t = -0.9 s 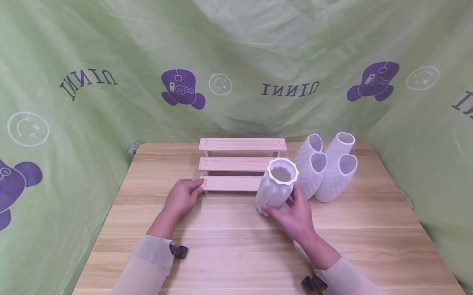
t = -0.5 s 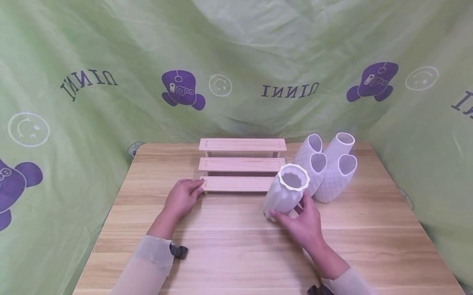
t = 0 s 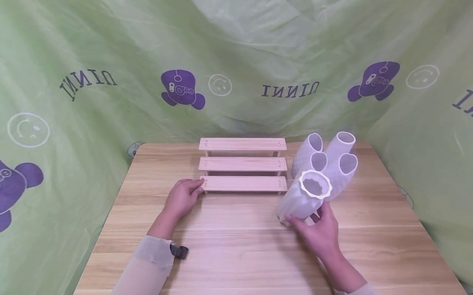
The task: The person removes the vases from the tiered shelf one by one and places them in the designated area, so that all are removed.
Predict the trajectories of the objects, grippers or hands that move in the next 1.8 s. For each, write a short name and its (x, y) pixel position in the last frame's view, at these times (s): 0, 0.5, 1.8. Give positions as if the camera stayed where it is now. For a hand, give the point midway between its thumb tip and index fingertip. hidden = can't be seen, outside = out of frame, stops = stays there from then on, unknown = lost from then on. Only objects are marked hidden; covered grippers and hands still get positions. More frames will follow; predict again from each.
white ribbed vase with scalloped rim: (304, 198) (321, 200) (333, 197)
right hand: (300, 207) (318, 210) (330, 205)

